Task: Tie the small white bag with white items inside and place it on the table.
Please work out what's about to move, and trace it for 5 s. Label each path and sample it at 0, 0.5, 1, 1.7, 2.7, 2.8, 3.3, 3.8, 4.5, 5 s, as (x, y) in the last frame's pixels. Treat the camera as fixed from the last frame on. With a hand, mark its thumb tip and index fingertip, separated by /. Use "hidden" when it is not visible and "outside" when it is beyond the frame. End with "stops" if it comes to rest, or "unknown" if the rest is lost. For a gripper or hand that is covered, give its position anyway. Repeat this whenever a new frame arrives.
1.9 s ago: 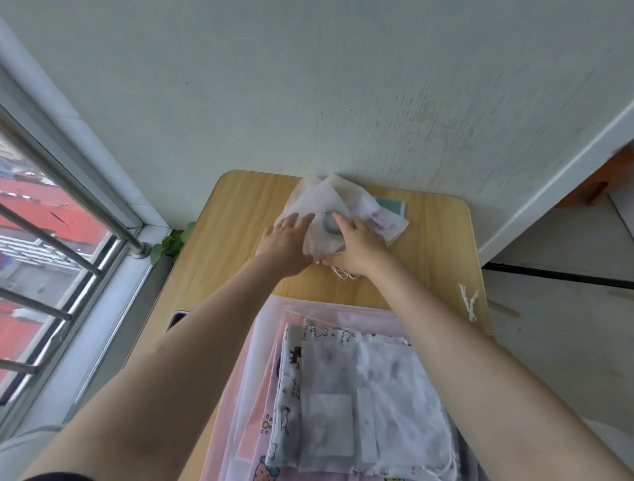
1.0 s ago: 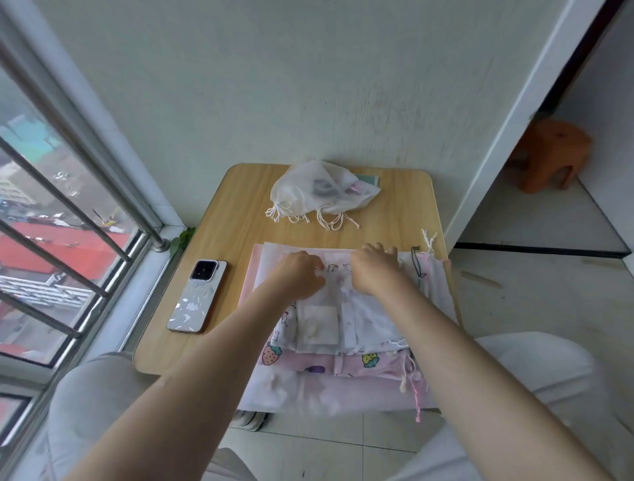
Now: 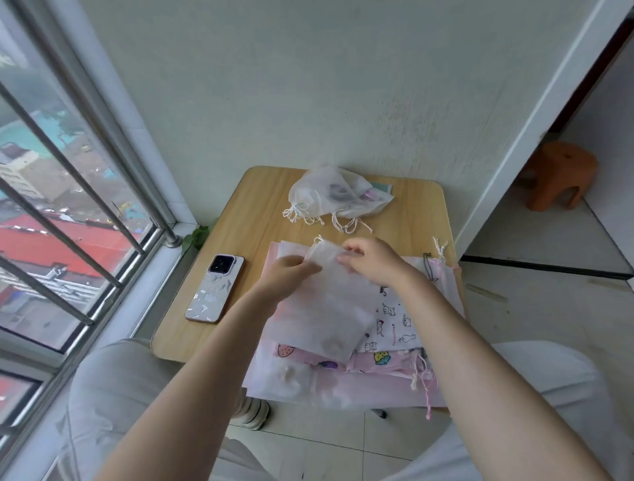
small translucent white drawstring bag with white items: (325, 305) (302, 320) (301, 338) (300, 343) (315, 191) (311, 193) (312, 264) (318, 264) (313, 262) (317, 266)
left hand: (318, 264)/(317, 273) (245, 253)/(250, 256) (244, 268)/(260, 274) (231, 271)/(249, 280) (276, 189)/(276, 197) (282, 218)/(277, 230) (290, 281)/(287, 301) (305, 265)/(319, 257) (327, 291)/(328, 292) (306, 270)/(311, 273)
right hand: (336, 256)/(342, 263) (314, 248)/(330, 273) (347, 269)/(360, 281) (399, 271)/(409, 284) (356, 180)/(359, 195) (354, 213)/(352, 220) (349, 279)/(348, 285) (303, 298)/(304, 311) (344, 264)/(344, 259) (366, 264)/(358, 259)

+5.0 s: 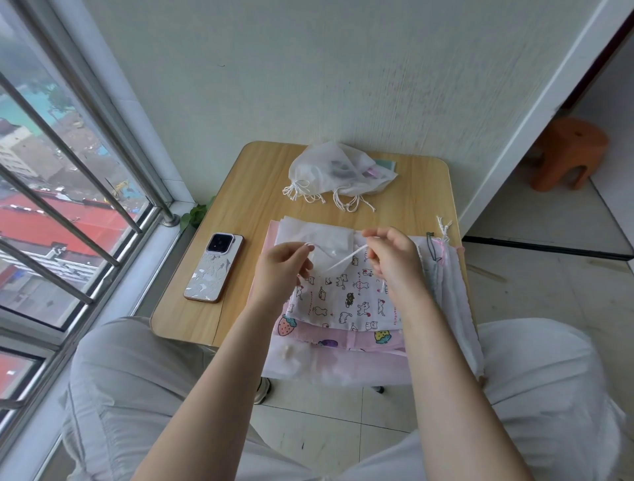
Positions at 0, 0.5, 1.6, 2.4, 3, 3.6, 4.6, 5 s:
small translucent white drawstring bag with white items: (319, 244) (315, 243) (329, 265) (328, 278) (326, 269) (318, 271) (329, 281) (328, 284)
left hand: (308, 249)/(313, 252) (331, 256)/(337, 267) (328, 252)/(332, 243) (324, 254)/(324, 253) (316, 245)/(315, 251) (301, 245)/(304, 251) (325, 259)/(316, 258) (331, 245)/(334, 254)
right hand: (369, 243)/(361, 237) (342, 235)/(344, 207) (340, 246)/(328, 245) (321, 264)/(318, 262) (358, 232)/(356, 236) (330, 268)/(332, 258) (342, 255)/(339, 259) (339, 253)/(344, 264)

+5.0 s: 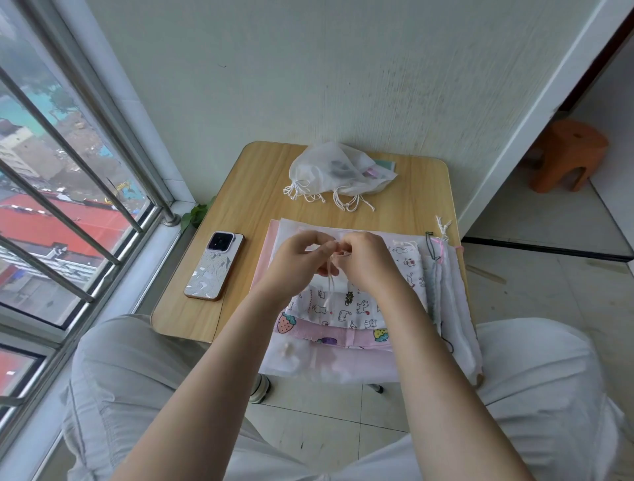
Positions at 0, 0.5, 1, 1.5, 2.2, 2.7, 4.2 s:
small translucent white drawstring bag with white items: (327, 282) (334, 279) (320, 254) (328, 289) (327, 279) (328, 283) (324, 276)
left hand: (331, 244)/(333, 252) (335, 256)/(335, 268) (320, 209)/(328, 221) (330, 245)/(331, 259) (323, 240)/(316, 239) (324, 240)/(320, 247) (326, 223)/(310, 207)
right hand: (338, 251)/(343, 263) (334, 237)/(339, 254) (328, 247)/(325, 250) (337, 248)/(332, 245) (327, 247)/(338, 234) (331, 246)/(334, 238) (333, 224)/(333, 229)

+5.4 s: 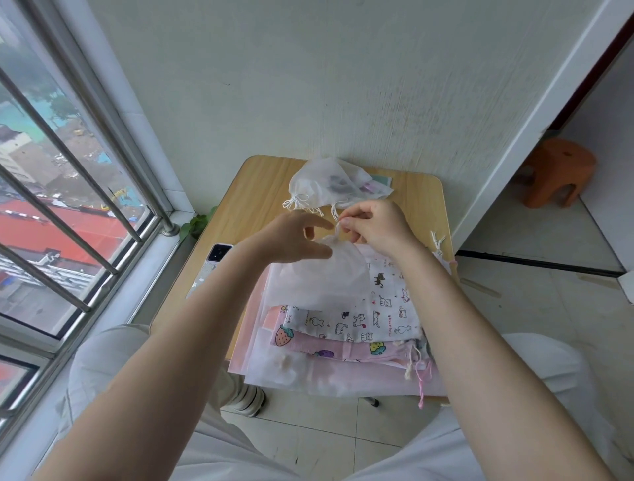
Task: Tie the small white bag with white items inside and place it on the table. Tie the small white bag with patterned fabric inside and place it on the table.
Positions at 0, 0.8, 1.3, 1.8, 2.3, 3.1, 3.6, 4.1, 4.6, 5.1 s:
small translucent white drawstring bag with white items: (319, 276) (322, 163) (316, 174) stops
white cat-print drawstring bag: (357, 307) (357, 307) (355, 300) (343, 302) (325, 304) (309, 301) (310, 299) (308, 300) (311, 315) (315, 318)
left hand: (329, 249)/(329, 230) (325, 189)/(310, 200) (328, 261)/(329, 247) (339, 288)/(325, 289) (293, 285)/(303, 268) (255, 242)/(282, 257) (265, 236)/(288, 251) (224, 261)/(245, 250) (245, 246)/(267, 268) (256, 254)/(265, 280)
right hand: (344, 222)/(340, 221) (346, 159)/(343, 136) (381, 250)/(374, 250) (338, 241)/(333, 244) (334, 277)/(333, 283) (356, 255)/(351, 254) (332, 254)/(318, 257) (378, 254)/(364, 243) (356, 257)/(351, 264) (372, 259)/(373, 264)

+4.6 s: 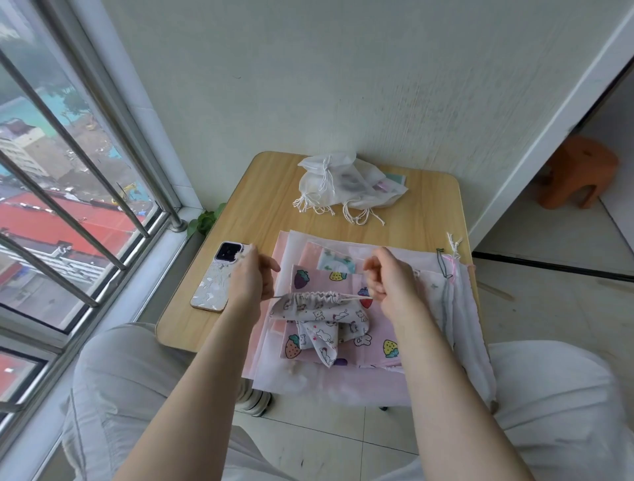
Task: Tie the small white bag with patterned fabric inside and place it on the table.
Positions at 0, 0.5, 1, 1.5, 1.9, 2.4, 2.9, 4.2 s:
left hand: (254, 246)/(276, 269) (265, 255)/(274, 282) (284, 261)/(283, 270) (316, 277)/(316, 285) (331, 280)/(332, 289) (316, 258)/(323, 262) (325, 282)/(325, 276) (325, 270)/(320, 282)
right hand: (370, 260)/(364, 267) (387, 263)/(387, 268) (356, 251)/(356, 256) (326, 291)/(343, 300) (330, 254)/(329, 266) (333, 267)/(336, 283) (321, 290)/(325, 298) (364, 248)/(372, 265)

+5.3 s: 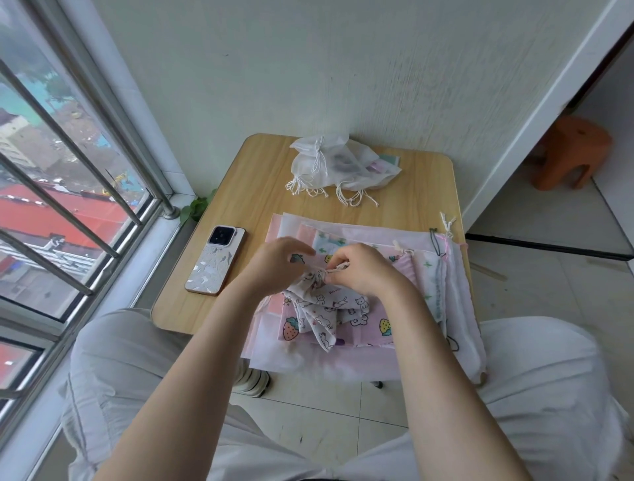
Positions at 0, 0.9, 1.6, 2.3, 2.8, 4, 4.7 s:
white cat-print drawstring bag: (324, 305) (323, 305) (323, 302) (324, 302) (324, 302) (327, 300) (327, 290)
left hand: (302, 263)/(313, 248) (328, 254)/(328, 257) (315, 252)/(314, 269) (325, 255)/(315, 249) (326, 263)/(323, 256) (320, 254)/(308, 241) (317, 246)/(317, 251)
right hand: (322, 275)/(325, 270) (334, 272)/(331, 280) (323, 260)/(316, 250) (321, 265)/(328, 255) (323, 258)/(329, 255) (327, 257)/(327, 265) (333, 253)/(332, 250)

